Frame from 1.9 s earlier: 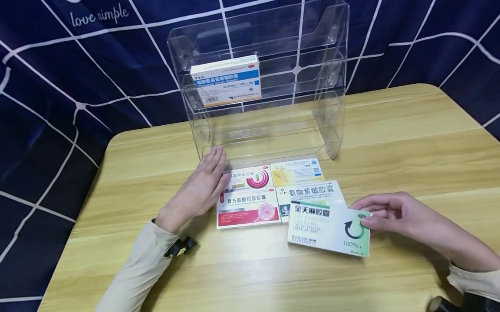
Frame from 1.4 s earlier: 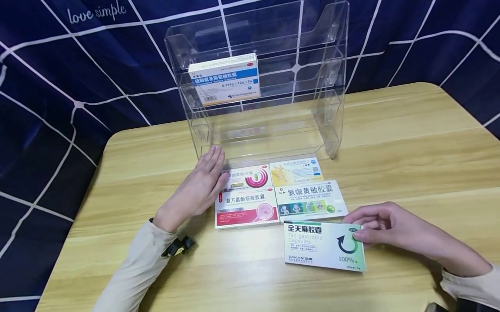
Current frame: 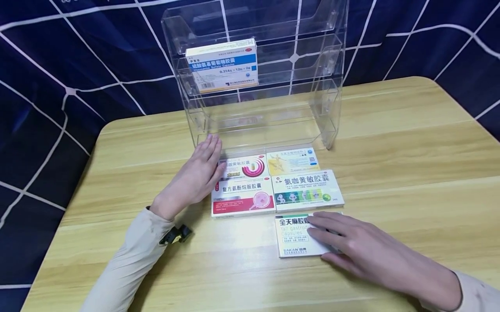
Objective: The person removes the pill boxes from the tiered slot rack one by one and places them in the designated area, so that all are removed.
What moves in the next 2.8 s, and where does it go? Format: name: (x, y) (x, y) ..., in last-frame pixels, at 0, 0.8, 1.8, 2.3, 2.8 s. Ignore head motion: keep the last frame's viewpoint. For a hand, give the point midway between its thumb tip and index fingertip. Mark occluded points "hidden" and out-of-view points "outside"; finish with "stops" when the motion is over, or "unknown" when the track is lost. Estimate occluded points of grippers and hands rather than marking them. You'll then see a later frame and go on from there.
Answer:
right hand: (319, 248) (321, 240) (282, 72) (261, 47) (258, 45)

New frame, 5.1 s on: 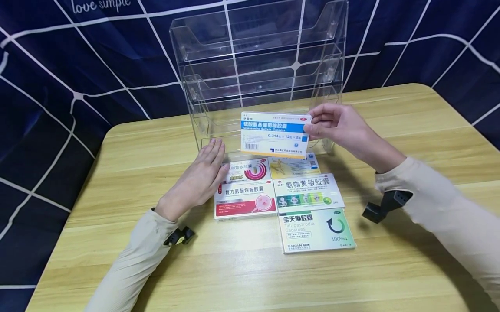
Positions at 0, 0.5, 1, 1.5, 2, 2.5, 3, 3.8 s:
white, blue and orange pill box: (275, 135) (271, 157) (268, 173) (265, 184) (263, 199) (254, 221) (244, 242) (246, 243)
right hand: (314, 125) (308, 145) (304, 161) (302, 172) (297, 184) (285, 203) (275, 231) (261, 262)

